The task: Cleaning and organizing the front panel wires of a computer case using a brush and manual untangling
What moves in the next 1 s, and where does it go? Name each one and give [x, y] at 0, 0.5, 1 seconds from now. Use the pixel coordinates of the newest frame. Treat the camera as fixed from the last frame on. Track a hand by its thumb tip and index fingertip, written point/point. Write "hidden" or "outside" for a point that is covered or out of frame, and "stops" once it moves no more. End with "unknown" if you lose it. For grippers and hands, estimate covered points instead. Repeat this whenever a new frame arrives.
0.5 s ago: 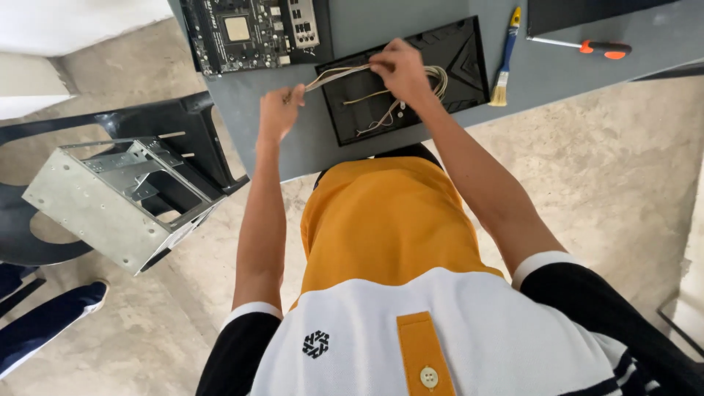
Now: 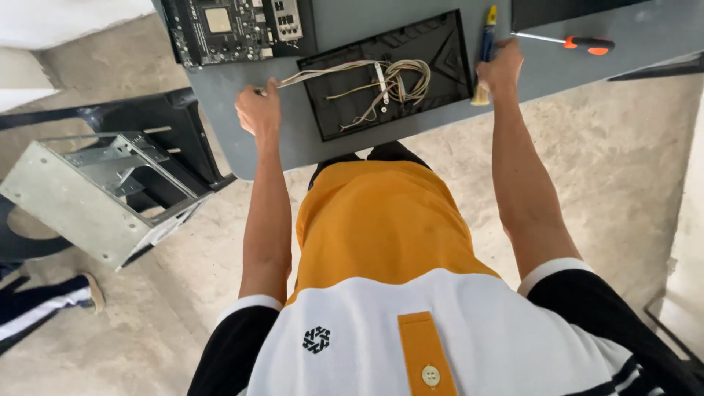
bundle of white front panel wires: [354, 68] [376, 65] [383, 63]
paintbrush with blue and yellow handle: [486, 55] [564, 12] [552, 35]
left hand: [271, 76]/[267, 95] [294, 82]/[284, 90] [300, 84]/[291, 93]
right hand: [483, 59]/[497, 45] [528, 23]/[526, 21] [528, 29]/[536, 33]

